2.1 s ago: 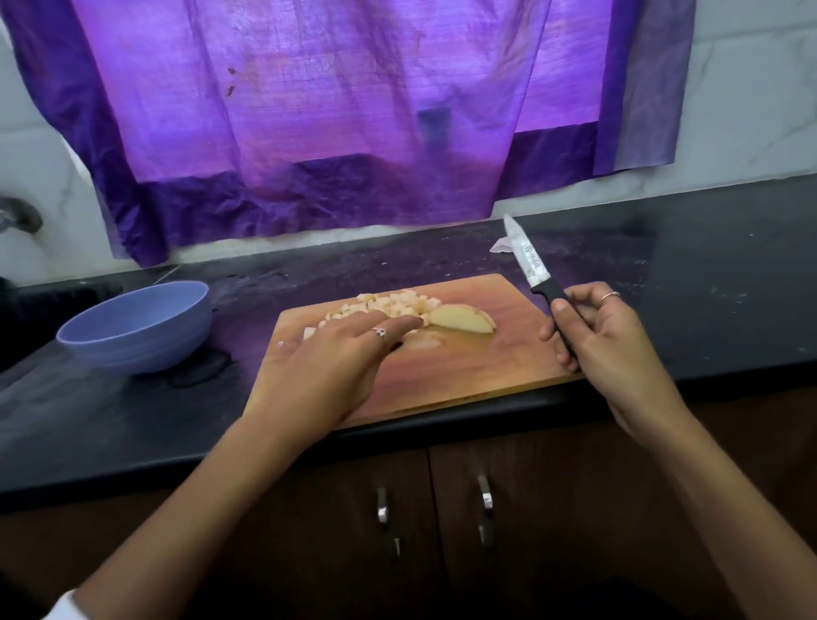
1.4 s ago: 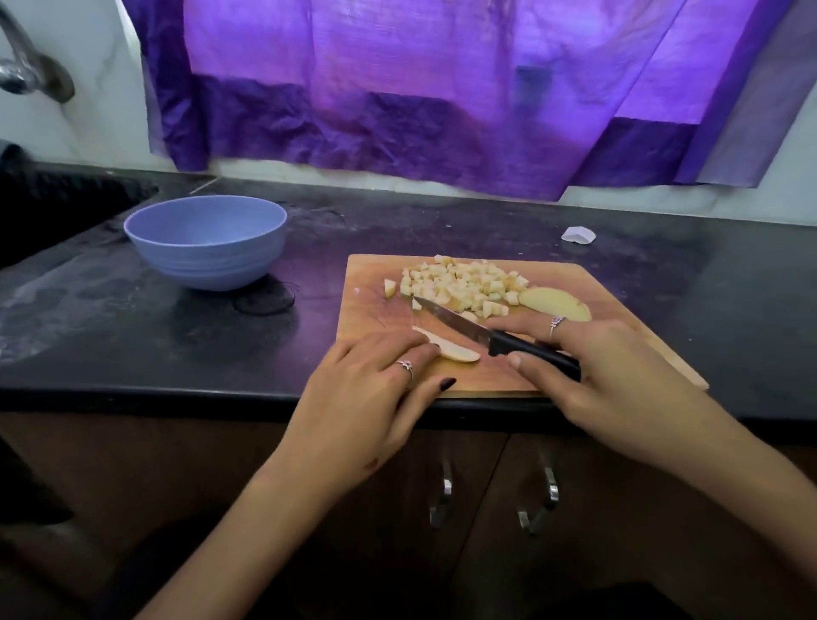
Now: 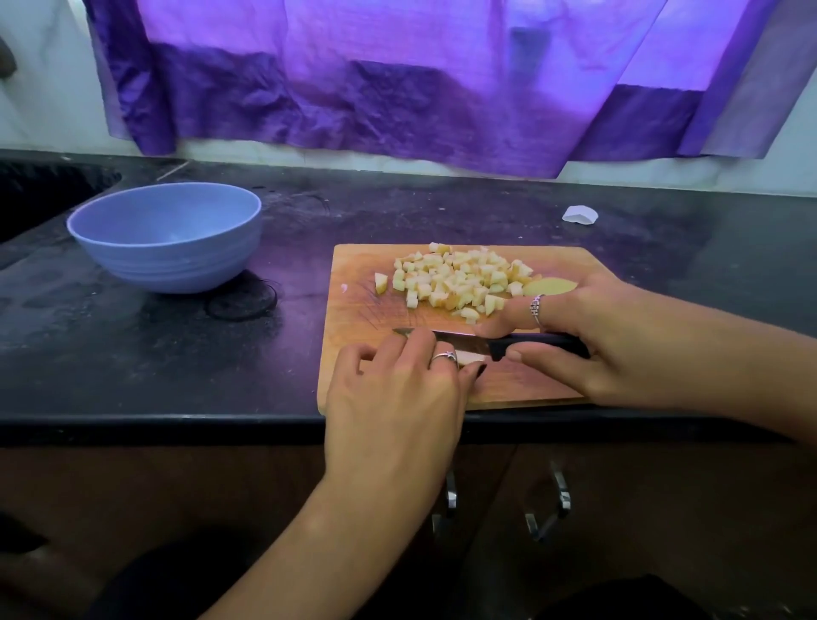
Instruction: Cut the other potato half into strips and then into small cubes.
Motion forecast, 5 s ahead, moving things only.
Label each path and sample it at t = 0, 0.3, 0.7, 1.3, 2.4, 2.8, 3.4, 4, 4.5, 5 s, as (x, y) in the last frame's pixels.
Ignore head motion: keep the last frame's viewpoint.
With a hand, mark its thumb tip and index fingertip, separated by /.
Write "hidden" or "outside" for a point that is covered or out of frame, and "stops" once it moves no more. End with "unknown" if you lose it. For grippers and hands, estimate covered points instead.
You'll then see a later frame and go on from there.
black-handled knife: (492, 345) (555, 371) (646, 394) (574, 392) (539, 366) (510, 374) (527, 390) (515, 380) (487, 385) (501, 387)
thin potato slice: (460, 357) (453, 354) (454, 354) (447, 356) stops
left hand: (470, 356)/(431, 389) (452, 363)/(435, 395) (442, 346)/(443, 336) (465, 354)/(456, 330) (447, 368)/(430, 366) (453, 366)/(437, 366) (449, 362)/(426, 370) (453, 362)/(430, 360) (430, 374)/(422, 375) (432, 372)/(422, 370)
right hand: (510, 357)/(461, 341) (564, 380)/(535, 384) (676, 397)/(619, 381) (592, 421)/(561, 360) (561, 385)/(518, 343) (524, 385)/(487, 352) (547, 405)/(505, 372) (541, 408)/(498, 358) (497, 395)/(455, 359) (521, 408)/(480, 365)

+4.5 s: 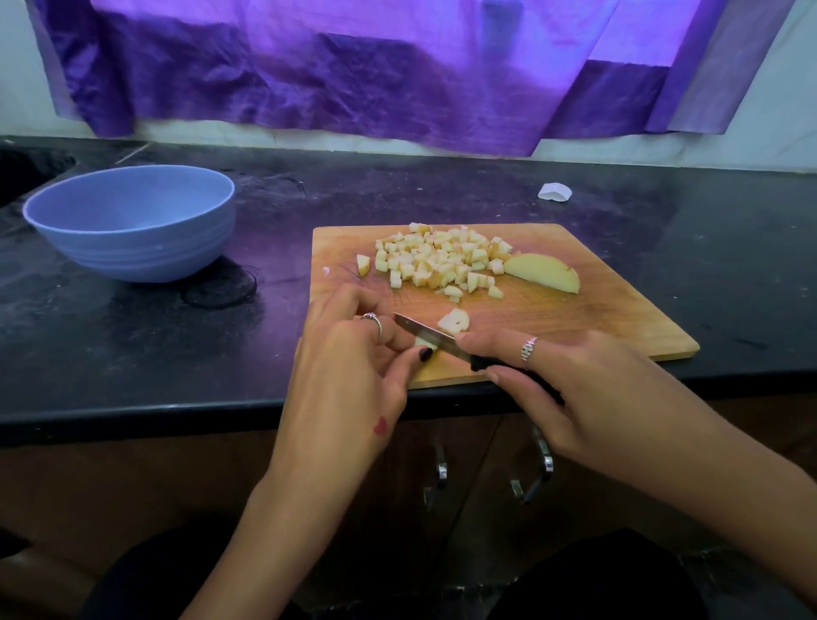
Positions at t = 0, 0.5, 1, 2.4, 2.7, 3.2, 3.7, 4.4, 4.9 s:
black-handled knife: (475, 358) (488, 359) (448, 359) (568, 295) (652, 231) (664, 238) (663, 239) (661, 234) (518, 277)
thin potato slice: (434, 336) (433, 338) (442, 328) (451, 274) hidden hidden hidden hidden hidden
thick potato slice: (543, 271) (543, 271) (543, 271) (543, 271) (543, 271) (560, 276) (567, 267) (434, 321) (413, 329)
left hand: (418, 351)/(410, 353) (420, 349)/(409, 348) (415, 352)/(414, 360) (381, 245)/(382, 242) (550, 269)/(551, 246) (561, 276)/(561, 262) (563, 249)/(568, 252) (432, 319)/(434, 310) (413, 360)/(412, 333)
right hand: (485, 367)/(443, 335) (508, 378)/(467, 339) (461, 371)/(414, 330) (599, 307)/(577, 297) (664, 249)/(655, 252) (675, 251)/(666, 250) (673, 256)/(661, 252) (667, 252)/(670, 258) (530, 298)/(510, 268)

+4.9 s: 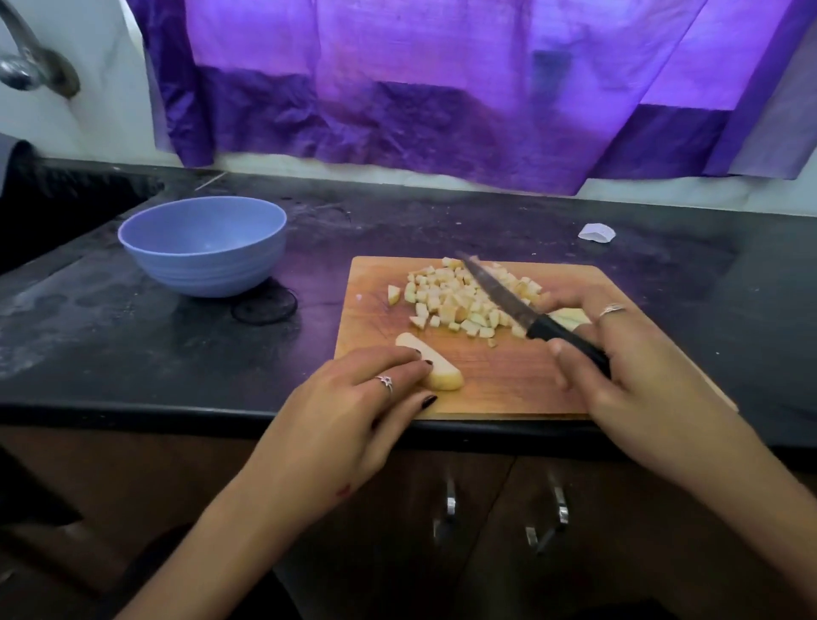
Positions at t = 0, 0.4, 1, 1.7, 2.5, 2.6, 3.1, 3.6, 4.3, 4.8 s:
black-handled knife: (535, 322) (469, 349) (460, 334) (465, 322) (461, 323) (462, 324) (462, 323) (451, 320) (480, 365) (492, 349)
left hand: (426, 392)/(429, 366) (439, 397)/(439, 370) (437, 388)/(439, 368) (438, 381)/(433, 375) (439, 375)/(433, 374) (437, 375)/(432, 372) (438, 380)/(430, 377) (439, 382)/(426, 380) (441, 370)/(430, 371) (443, 374)/(435, 367)
right hand: (546, 343)/(527, 313) (465, 346)/(446, 323) (453, 327)/(430, 326) (463, 318)/(449, 326) (456, 317)/(437, 321) (456, 315)/(438, 315) (460, 319)/(444, 327) (438, 315)/(424, 316) (475, 366)/(452, 357) (474, 348)/(450, 342)

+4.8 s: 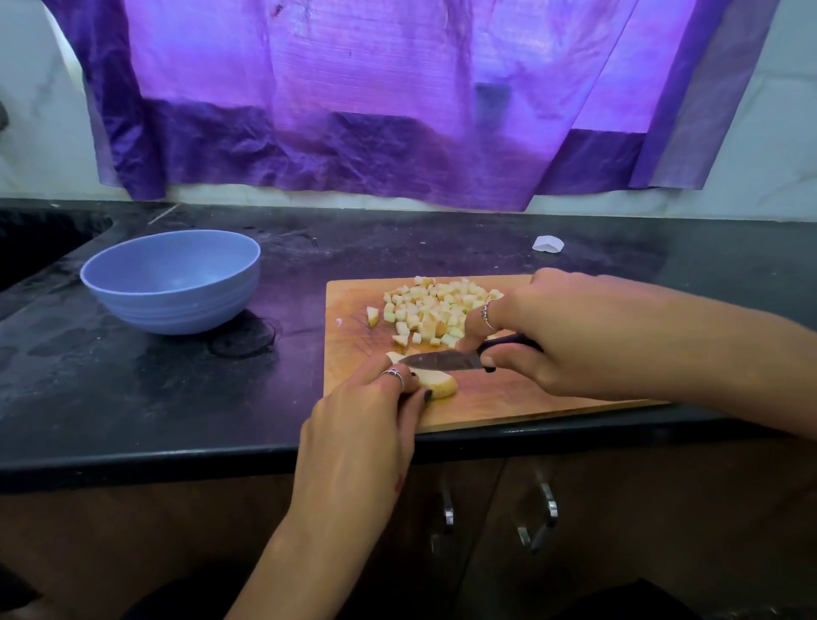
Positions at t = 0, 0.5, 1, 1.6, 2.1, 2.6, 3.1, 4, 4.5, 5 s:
black-handled knife: (480, 358) (474, 380) (485, 363) (467, 378) (502, 381) (530, 372) (461, 375) (449, 362) (452, 370) (453, 389)
thick potato slice: (425, 377) (430, 382) (429, 380) (429, 376) (425, 377) (418, 376) (413, 378) stops
left hand: (433, 387)/(424, 381) (427, 393)/(417, 399) (430, 392)/(422, 393) (422, 404)/(418, 403) (422, 397)/(418, 395) (414, 396)/(421, 385) (405, 401)/(407, 382) (416, 393)/(379, 349) (419, 393)/(385, 353) (413, 392)/(385, 362)
right hand: (464, 359)/(440, 355) (471, 378)/(435, 359) (471, 361)/(440, 349) (463, 382)/(441, 374) (552, 388)/(480, 371) (540, 388)/(499, 362) (467, 380)/(429, 349) (455, 359)/(417, 348) (450, 364)/(420, 356) (458, 391)/(422, 372)

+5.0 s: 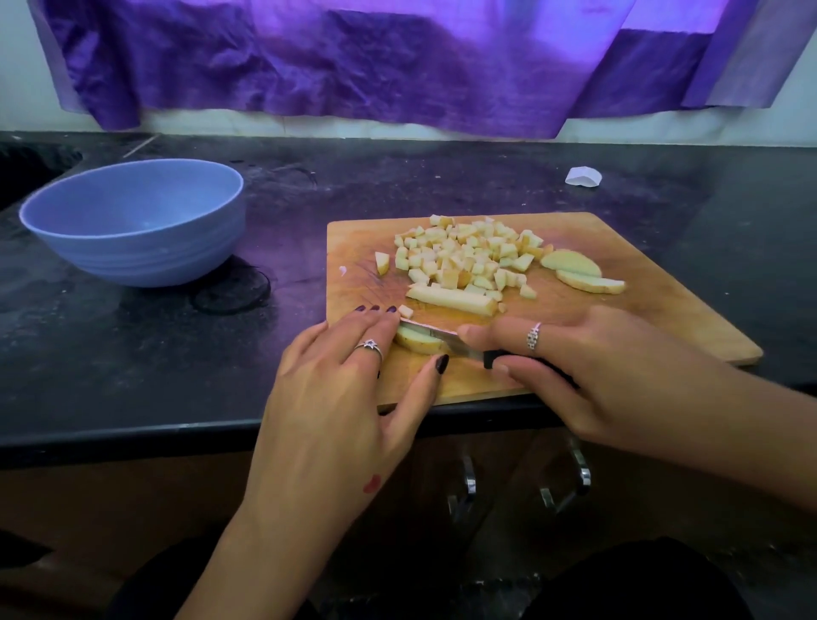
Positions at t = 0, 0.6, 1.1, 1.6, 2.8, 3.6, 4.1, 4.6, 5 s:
black-handled knife: (485, 354) (495, 352) (545, 359) (615, 356) (602, 345) (596, 335) (631, 349) (587, 335) (602, 352)
thick potato slice: (425, 339) (427, 340) (473, 342) (473, 343) (521, 326) (530, 324) stops
left hand: (434, 357)/(399, 318) (431, 360)/(408, 289) (466, 343)/(466, 316) (469, 353)/(465, 336) (526, 315)/(518, 310) (529, 314)/(521, 311) (537, 311)/(524, 308) (525, 307)/(521, 307) (524, 310)/(527, 307)
right hand: (492, 358)/(446, 332) (499, 357)/(461, 334) (550, 377)/(494, 330) (630, 375)/(577, 345) (614, 344)/(559, 304) (604, 334)/(557, 287) (648, 341)/(591, 295) (599, 331)/(562, 307) (609, 343)/(564, 293)

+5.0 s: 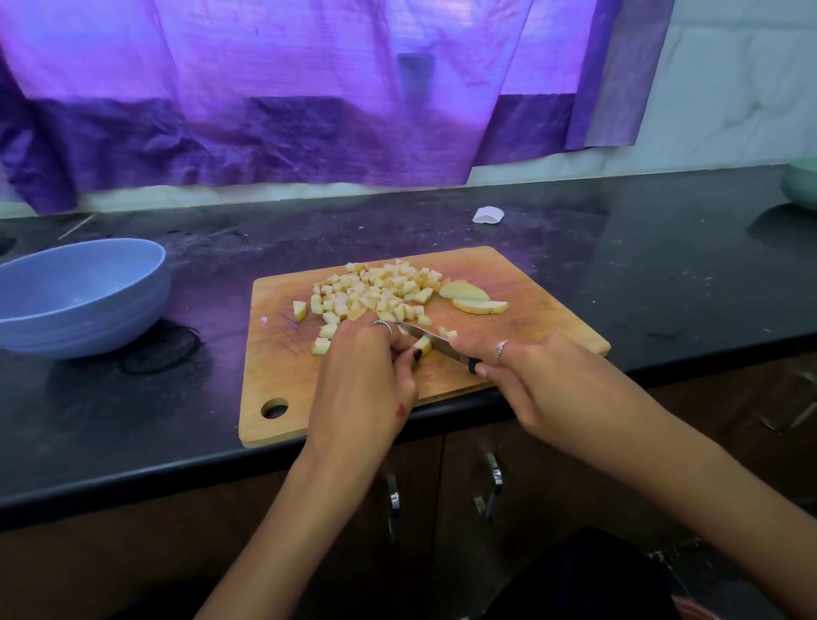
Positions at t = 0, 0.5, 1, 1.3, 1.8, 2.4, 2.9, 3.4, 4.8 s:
black-handled knife: (471, 363) (493, 364) (476, 363) (474, 360) (477, 368) (475, 357) (465, 366) (462, 372) (478, 371)
thick potato slice: (421, 345) (430, 346) (426, 345) (425, 346) (421, 347) (421, 346) (419, 345) (419, 347) (444, 332)
potato strip: (324, 346) (324, 346) (324, 346) (324, 346) (324, 346) (324, 346) (324, 346) (324, 346) (398, 364)
left hand: (413, 337)/(419, 334) (426, 335)/(426, 327) (425, 333)/(423, 333) (425, 335)/(421, 338) (419, 339)/(422, 335) (423, 339)/(427, 340) (418, 342)/(425, 345) (418, 343)/(423, 346) (389, 361)/(385, 353)
right hand: (473, 355)/(438, 319) (497, 361)/(482, 357) (476, 352)/(438, 316) (493, 366)/(451, 320) (478, 373)/(444, 339) (478, 358)/(445, 325) (463, 366)/(432, 335) (458, 376)/(424, 328) (487, 386)/(478, 374)

